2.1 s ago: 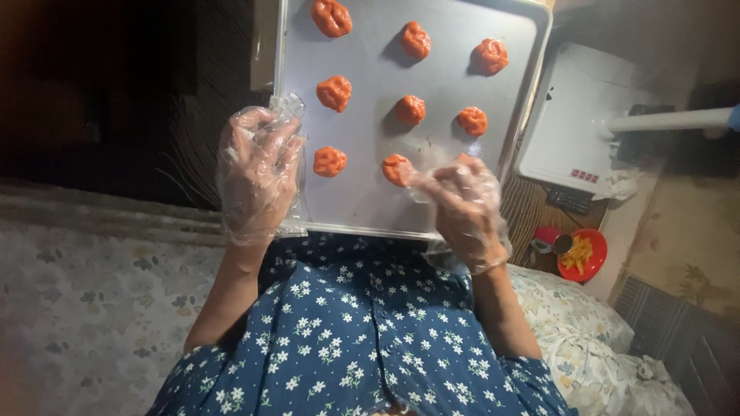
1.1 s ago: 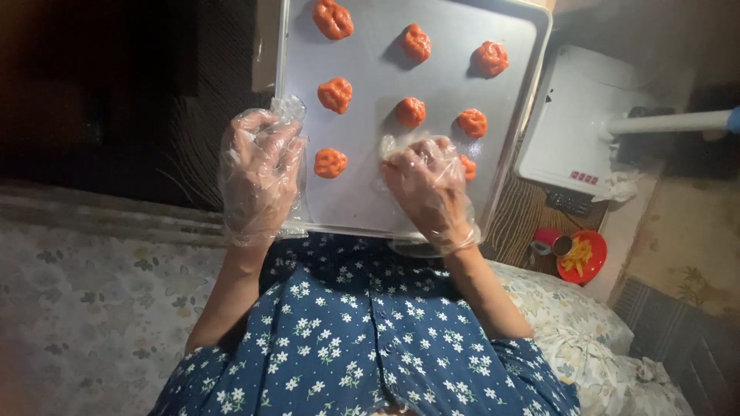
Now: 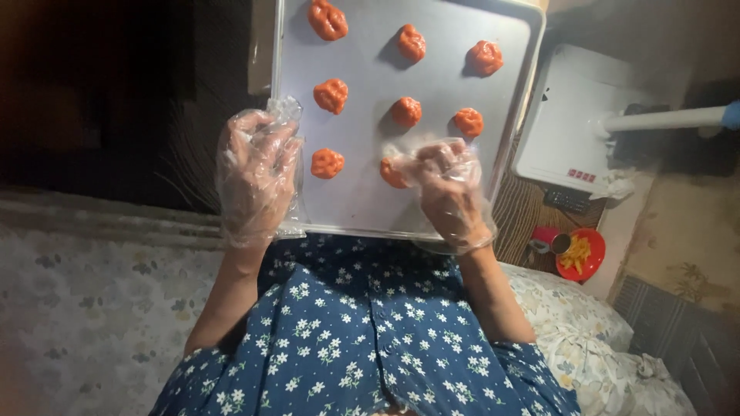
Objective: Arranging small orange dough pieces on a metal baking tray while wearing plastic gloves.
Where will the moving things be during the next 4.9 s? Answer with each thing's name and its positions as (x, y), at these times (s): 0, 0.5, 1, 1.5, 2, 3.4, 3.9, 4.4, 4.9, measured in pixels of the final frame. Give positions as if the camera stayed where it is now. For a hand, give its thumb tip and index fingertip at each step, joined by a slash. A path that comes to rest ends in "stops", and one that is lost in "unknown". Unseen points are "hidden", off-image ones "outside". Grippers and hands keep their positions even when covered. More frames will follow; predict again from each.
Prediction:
right hand: (422, 161)/(409, 172) (414, 163)/(408, 178) (414, 173)/(405, 187) (415, 184)/(406, 164) (391, 175)/(392, 156) (413, 162)/(403, 168) (412, 161)/(401, 171) (404, 169)/(391, 180) (440, 171)/(418, 178)

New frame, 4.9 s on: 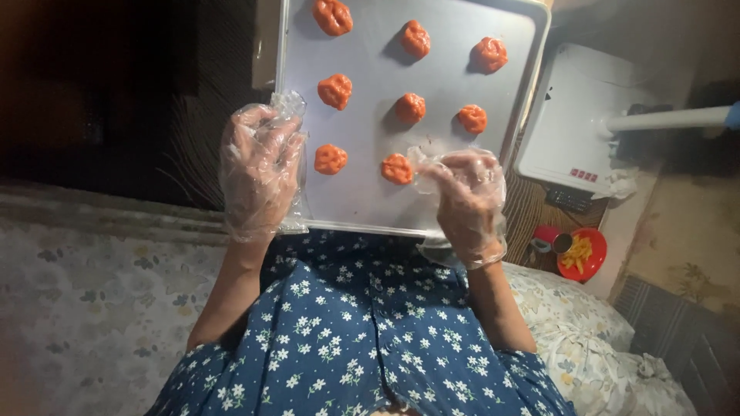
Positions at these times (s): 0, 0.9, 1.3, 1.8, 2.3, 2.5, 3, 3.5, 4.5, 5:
right hand: (443, 167)/(422, 174) (429, 173)/(403, 181) (431, 159)/(408, 162) (465, 172)/(472, 156) (486, 179)/(487, 172) (471, 174)/(468, 176) (500, 176)/(480, 177) (492, 178)/(478, 179) (495, 177)/(475, 181) (484, 182)/(464, 190)

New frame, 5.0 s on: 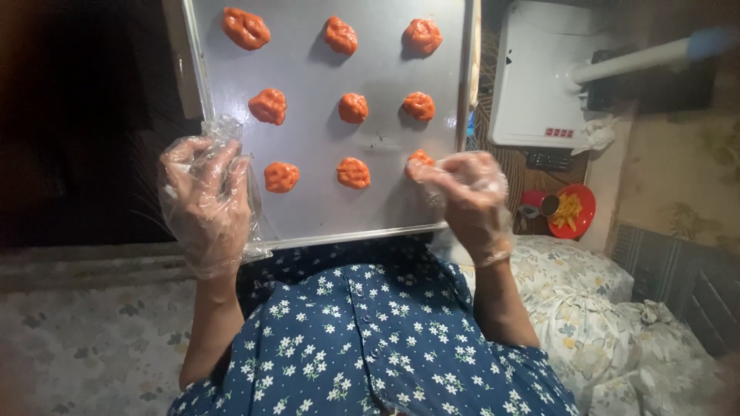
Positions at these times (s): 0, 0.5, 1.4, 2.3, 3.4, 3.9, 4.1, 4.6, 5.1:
right hand: (438, 169)/(421, 181) (419, 174)/(431, 173) (439, 163)/(426, 169) (436, 170)/(424, 177) (419, 174)/(440, 170) (424, 174)/(432, 183) (437, 167)/(431, 167) (420, 164)/(420, 161) (407, 161)/(428, 161)

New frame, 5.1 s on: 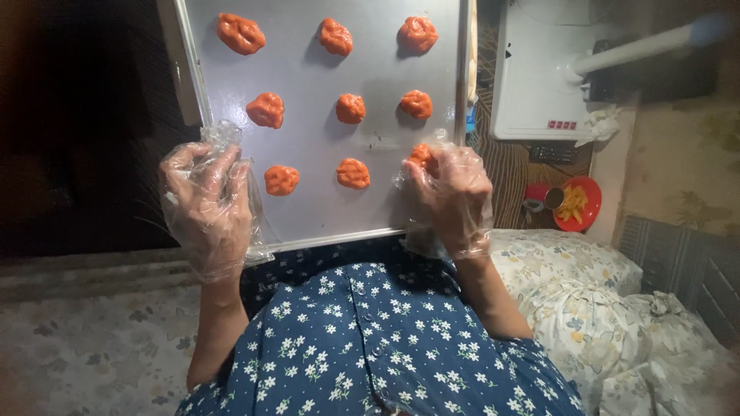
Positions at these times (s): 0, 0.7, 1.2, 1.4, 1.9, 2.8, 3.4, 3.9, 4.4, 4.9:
right hand: (406, 160)/(426, 158) (441, 164)/(440, 165) (425, 170)/(431, 174) (441, 169)/(442, 172) (428, 151)/(422, 153) (436, 152)/(431, 159) (429, 139)/(425, 145) (431, 134)/(423, 139) (462, 166)/(436, 160) (405, 160)/(422, 155)

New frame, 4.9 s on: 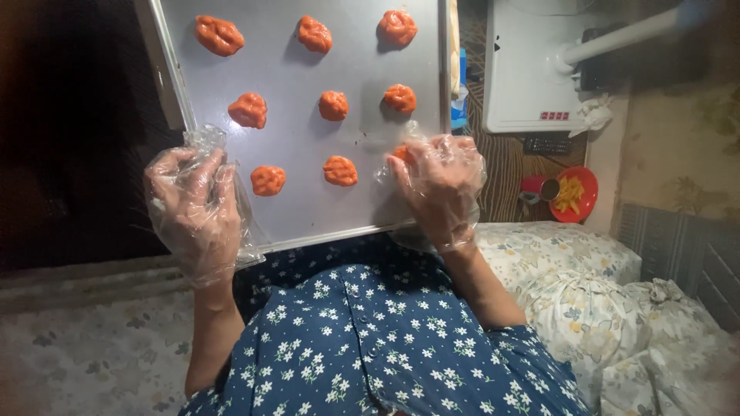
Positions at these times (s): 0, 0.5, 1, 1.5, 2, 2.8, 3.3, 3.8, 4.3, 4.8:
left hand: (229, 163)/(224, 155) (236, 164)/(232, 156) (398, 177)/(399, 163) (407, 169)/(399, 163) (408, 168)/(393, 174) (390, 151)/(390, 138) (390, 151)/(388, 161) (394, 179)/(384, 171) (414, 176)/(392, 164) (415, 178)/(393, 173)
right hand: (391, 156)/(408, 150) (429, 164)/(434, 159) (417, 174)/(427, 161) (414, 171)/(421, 160) (412, 168)/(421, 165) (426, 154)/(421, 157) (428, 156)/(427, 154) (424, 156)/(417, 160) (443, 161)/(423, 168) (435, 171)/(415, 171)

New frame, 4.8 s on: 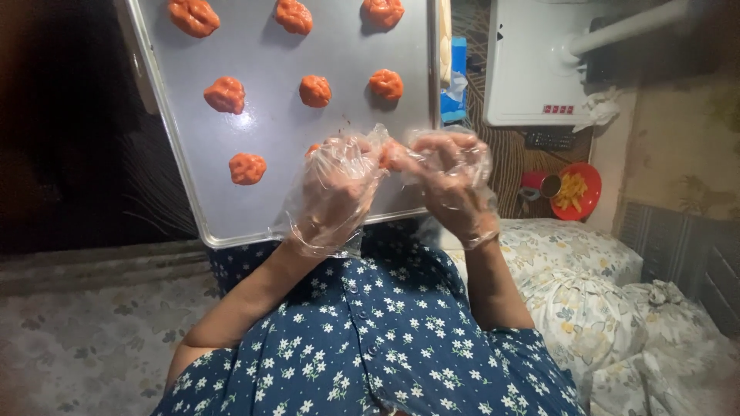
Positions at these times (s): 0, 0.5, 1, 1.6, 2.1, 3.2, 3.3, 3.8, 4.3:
left hand: (394, 167)/(372, 161) (391, 171)/(379, 162) (381, 168)/(371, 161) (380, 165)/(371, 159) (376, 168)/(368, 163) (368, 160)/(367, 163) (370, 152)/(367, 157) (358, 154)/(357, 146) (365, 163)/(369, 156)
right hand: (417, 161)/(396, 160) (391, 134)/(387, 142) (408, 151)/(404, 160) (397, 151)/(384, 154) (402, 147)/(384, 158) (429, 151)/(394, 156) (433, 149)/(400, 157) (437, 149)/(411, 152) (404, 164)/(399, 147)

